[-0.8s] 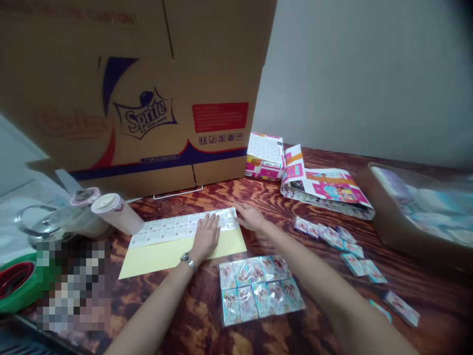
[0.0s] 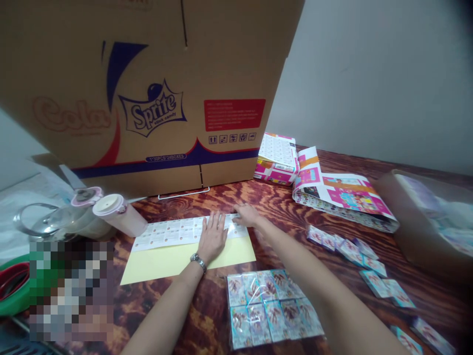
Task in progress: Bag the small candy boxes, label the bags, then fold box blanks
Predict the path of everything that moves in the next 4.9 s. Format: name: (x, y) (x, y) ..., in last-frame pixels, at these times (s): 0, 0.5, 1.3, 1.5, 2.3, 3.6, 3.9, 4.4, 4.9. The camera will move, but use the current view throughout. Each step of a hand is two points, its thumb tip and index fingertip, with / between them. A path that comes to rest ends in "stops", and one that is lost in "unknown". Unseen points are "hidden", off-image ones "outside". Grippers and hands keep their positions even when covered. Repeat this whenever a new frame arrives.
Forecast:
small white label sticker: (236, 219) (236, 219) (236, 219) (236, 219) (236, 219) (235, 218) (239, 218) (239, 219) (256, 236)
right hand: (235, 220)/(234, 212) (238, 219)/(231, 216) (244, 218)/(239, 214) (246, 220)/(240, 217) (243, 215)/(241, 214) (245, 217)/(242, 218) (245, 213)/(244, 215) (245, 214)/(244, 216) (267, 230)/(267, 234)

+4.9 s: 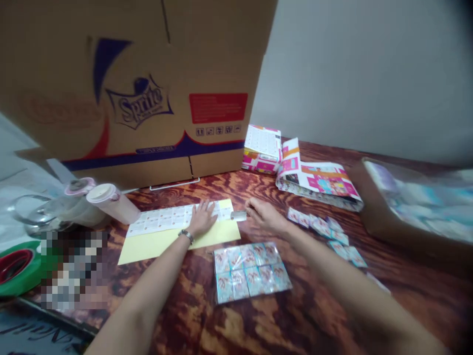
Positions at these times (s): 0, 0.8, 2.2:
small white label sticker: (239, 215) (252, 268) hidden
left hand: (216, 214)/(214, 202) (234, 288)/(245, 272) (245, 294)/(251, 277)
right hand: (247, 209)/(248, 213) (261, 260)/(259, 263) (254, 279)/(247, 261)

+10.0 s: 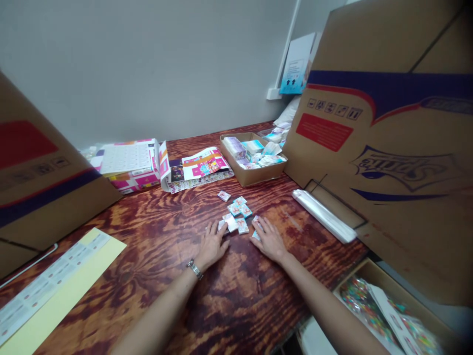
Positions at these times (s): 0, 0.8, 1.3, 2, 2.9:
bunch of small candy boxes: (238, 215) (244, 217) (266, 214) (281, 216) (282, 214)
left hand: (228, 242)/(228, 224) (227, 255)/(228, 236) (247, 251)/(251, 233) (242, 253)/(244, 240) (216, 316)/(218, 292)
right hand: (252, 237)/(253, 222) (257, 230)/(256, 216) (217, 208)/(216, 195) (266, 215)/(263, 202) (257, 231)/(254, 216)

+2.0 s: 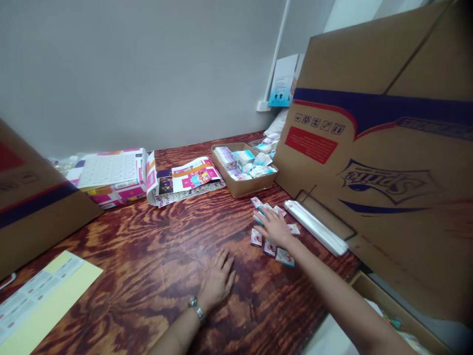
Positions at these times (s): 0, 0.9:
left hand: (233, 273)/(235, 259) outside/(205, 324)
right hand: (257, 229)/(255, 215) (248, 248)/(245, 230)

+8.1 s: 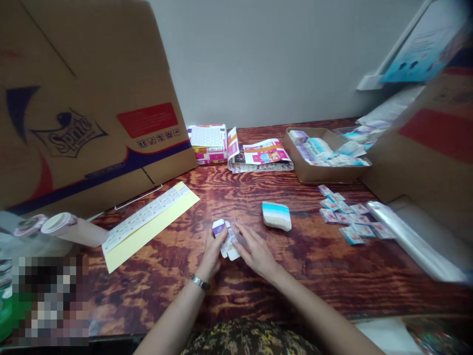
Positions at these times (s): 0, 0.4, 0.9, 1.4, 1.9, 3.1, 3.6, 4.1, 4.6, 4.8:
stack of purple box blanks: (226, 240) (219, 221) (223, 227) (227, 230) (220, 228) (231, 264) (217, 248) (217, 235) (221, 234) (223, 240)
left hand: (226, 228)/(223, 221) (231, 226)/(201, 213) (231, 226)/(217, 215) (232, 232)/(220, 214) (221, 223)/(218, 218) (235, 260)/(235, 245) (218, 240)/(219, 237) (214, 228)/(209, 221) (235, 242)/(200, 221) (238, 252)/(202, 225)
right hand: (238, 243)/(234, 224) (234, 238)/(235, 237) (238, 235)/(238, 240) (247, 233)/(248, 240) (239, 270)/(229, 252) (245, 216)/(250, 227) (330, 232)/(342, 245) (278, 254)/(280, 228) (236, 247)/(234, 237) (241, 246)/(230, 240)

